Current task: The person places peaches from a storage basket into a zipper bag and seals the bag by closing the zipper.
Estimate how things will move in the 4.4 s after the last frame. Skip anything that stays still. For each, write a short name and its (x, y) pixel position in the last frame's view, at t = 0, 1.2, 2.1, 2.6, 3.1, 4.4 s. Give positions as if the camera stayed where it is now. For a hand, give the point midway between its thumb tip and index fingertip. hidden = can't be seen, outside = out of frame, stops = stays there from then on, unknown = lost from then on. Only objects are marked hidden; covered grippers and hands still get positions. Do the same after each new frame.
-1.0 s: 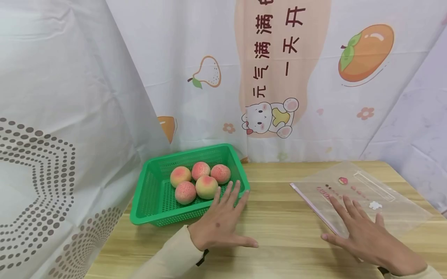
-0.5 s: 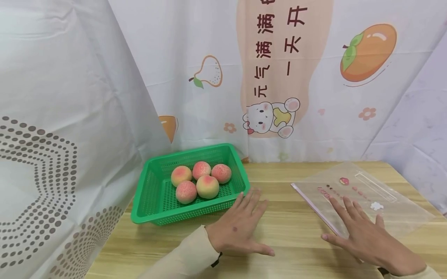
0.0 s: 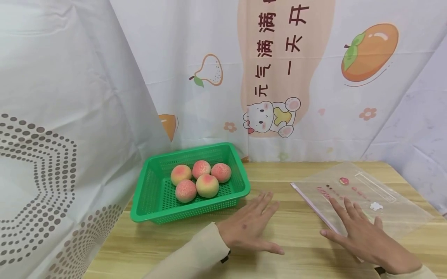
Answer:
left hand: (282, 228) (298, 226) (301, 222) (305, 223) unknown

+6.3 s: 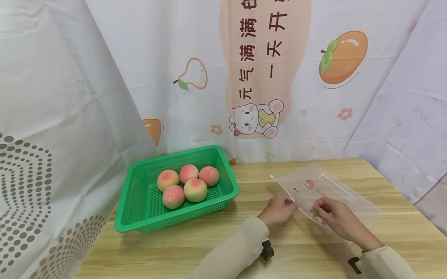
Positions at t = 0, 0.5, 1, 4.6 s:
clear zipper bag with pink edge: (326, 200) (326, 201) (326, 201) (318, 194)
left hand: (299, 208) (299, 209) (299, 208) (282, 190)
right hand: (314, 212) (310, 212) (306, 211) (327, 184)

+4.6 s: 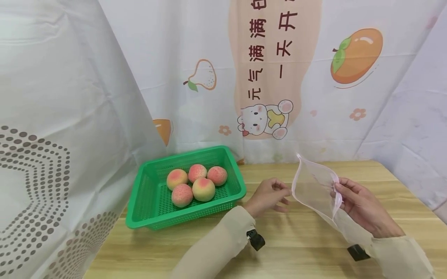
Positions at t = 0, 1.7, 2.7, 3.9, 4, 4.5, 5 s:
left hand: (290, 192) (212, 162) (188, 158) (176, 167) (175, 169) (175, 174) (176, 176)

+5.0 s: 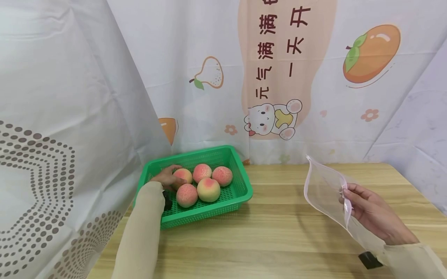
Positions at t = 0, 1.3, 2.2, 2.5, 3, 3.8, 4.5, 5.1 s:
yellow-pink peach: (182, 179) (183, 164) (198, 156) (204, 155) (217, 154) (238, 155) (256, 161) (277, 170)
left hand: (181, 176) (181, 160) (196, 151) (202, 149) (216, 148) (239, 151) (258, 157) (280, 168)

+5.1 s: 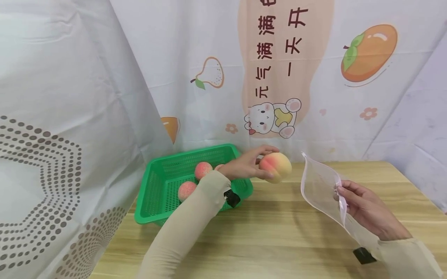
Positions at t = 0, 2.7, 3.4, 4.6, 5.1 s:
yellow-pink peach: (275, 167) (338, 200) hidden hidden (339, 202)
left hand: (278, 165) (257, 168) (241, 165) (203, 167) (194, 177)
right hand: (340, 191) (351, 179) unknown

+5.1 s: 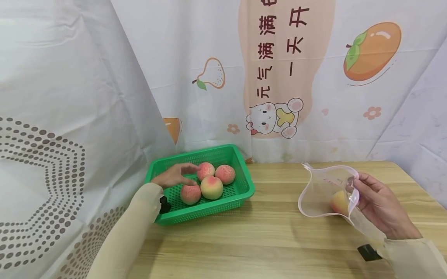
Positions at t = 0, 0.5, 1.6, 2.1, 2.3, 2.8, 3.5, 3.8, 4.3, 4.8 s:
pink peach: (191, 193) (191, 193) (189, 191) (187, 184) (189, 182) (192, 179) (197, 176) (198, 174) (204, 173) (213, 173)
left hand: (196, 178) (193, 185) (190, 191) (189, 183) (189, 182) (192, 178) (198, 174) (201, 174) (206, 173) (215, 172)

